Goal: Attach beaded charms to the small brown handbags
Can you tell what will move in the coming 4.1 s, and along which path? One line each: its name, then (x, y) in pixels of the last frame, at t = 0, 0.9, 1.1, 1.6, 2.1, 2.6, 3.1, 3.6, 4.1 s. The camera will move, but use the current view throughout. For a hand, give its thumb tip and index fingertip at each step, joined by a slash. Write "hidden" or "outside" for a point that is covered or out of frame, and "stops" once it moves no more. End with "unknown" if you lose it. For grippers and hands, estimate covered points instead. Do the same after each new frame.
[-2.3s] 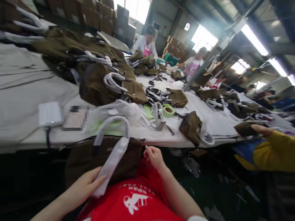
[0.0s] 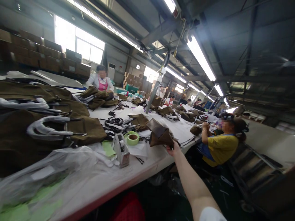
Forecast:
small brown handbag with wrapped handles: (160, 134) (173, 110) (156, 119) stops
small brown handbag with wrapped handles: (85, 130) (85, 130) (85, 130) (85, 130) (95, 121) (106, 110) outside outside outside
right hand: (170, 140)/(171, 142) (187, 106)/(184, 109) (158, 114)/(158, 117) (85, 185)/(87, 184) unknown

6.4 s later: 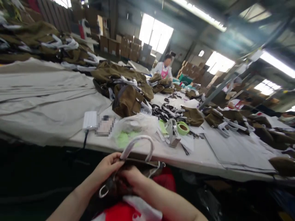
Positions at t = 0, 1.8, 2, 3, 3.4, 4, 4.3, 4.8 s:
small brown handbag with wrapped handles: (127, 180) hidden hidden (133, 178) (126, 177) (124, 176) (123, 181) (117, 179)

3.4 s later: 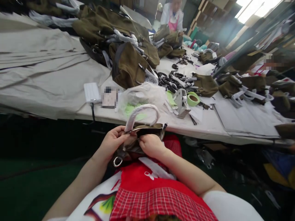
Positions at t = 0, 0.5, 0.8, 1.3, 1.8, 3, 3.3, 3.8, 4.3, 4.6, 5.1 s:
small brown handbag with wrapped handles: (137, 143) (136, 142) (136, 146) (130, 145) (129, 144) (128, 143) (131, 145) (135, 145) (133, 144) (133, 145) (149, 136)
left hand: (132, 134)/(131, 130) (131, 134)/(131, 130) (133, 139)/(131, 135) (124, 131)/(129, 128) (122, 133)/(128, 133) (124, 130)/(127, 130) (131, 131)/(133, 132) (137, 133)/(139, 132) (137, 132)/(139, 130) (136, 132)/(137, 132) (135, 139)/(139, 134)
right hand: (139, 141)/(140, 145) (144, 134)/(144, 137) (141, 137)/(140, 136) (134, 151)/(136, 151) (134, 118)/(132, 121) (138, 107)/(138, 107) (133, 138)/(132, 140) (139, 133)/(140, 134) (140, 134)/(137, 132) (132, 142)/(131, 141) (130, 143)/(130, 144)

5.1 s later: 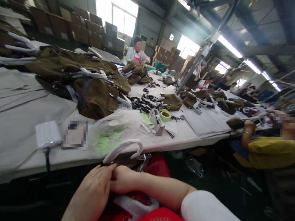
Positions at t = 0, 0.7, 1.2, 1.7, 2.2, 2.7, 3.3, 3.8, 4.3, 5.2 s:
small brown handbag with wrapped handles: (127, 169) (119, 171) (122, 168) (125, 167) (123, 170) (124, 169) (114, 186) (111, 182) (111, 182) (117, 176)
beaded charm on dark cord: hidden hidden hidden (167, 135) (172, 133) (135, 152) (117, 162) (102, 170) (99, 174) (99, 170)
right hand: (105, 188)/(105, 189) (123, 159)/(122, 153) (154, 141)/(152, 137) (162, 137)/(161, 139) (177, 129)/(176, 129) (138, 147)/(136, 147) (114, 163)/(103, 163) (107, 168)/(108, 173) (103, 177)/(103, 182) (103, 171)/(105, 172)

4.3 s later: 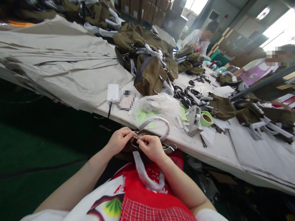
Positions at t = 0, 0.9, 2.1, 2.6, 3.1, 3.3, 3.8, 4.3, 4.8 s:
small brown handbag with wrapped handles: (143, 149) (148, 148) hidden hidden (164, 147) (161, 153) (158, 163) (158, 160) (162, 153)
coiled dark shoulder strap: hidden hidden hidden hidden (179, 97) (175, 98) (161, 104) (152, 114) (147, 114)
beaded charm on dark cord: (136, 138) (137, 135) hidden hidden hidden (153, 144) (148, 153) (150, 152) (162, 148)
left hand: (134, 133)/(135, 139) (137, 137)/(133, 137) (190, 108)/(190, 105) (188, 109)/(188, 105) (181, 104)/(182, 104) (179, 105)/(179, 104) (161, 116)/(162, 114) (159, 114)/(161, 113) (161, 128)/(160, 128)
right hand: (139, 142)/(137, 146) (139, 138)/(139, 139) unknown

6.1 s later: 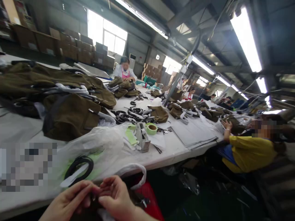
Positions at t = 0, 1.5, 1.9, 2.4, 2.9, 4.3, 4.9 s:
small brown handbag with wrapped handles: (118, 201) (99, 214) (97, 215) (92, 217) hidden outside outside
coiled dark shoulder strap: (78, 170) (78, 170) (78, 170) (72, 175) outside hidden hidden
beaded charm on dark cord: (94, 194) (94, 207) (82, 204) hidden hidden hidden hidden
left hand: (90, 190)/(93, 192) (94, 206)/(90, 216) (86, 190)/(84, 197) (65, 175)/(61, 171) (54, 217)/(76, 197) outside (45, 213)/(59, 196)
right hand: (94, 201)/(102, 187) (93, 212)/(90, 217) unknown

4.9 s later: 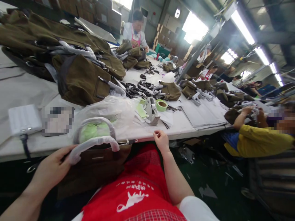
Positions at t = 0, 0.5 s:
left hand: (77, 155)/(85, 145) (83, 176)/(86, 172)

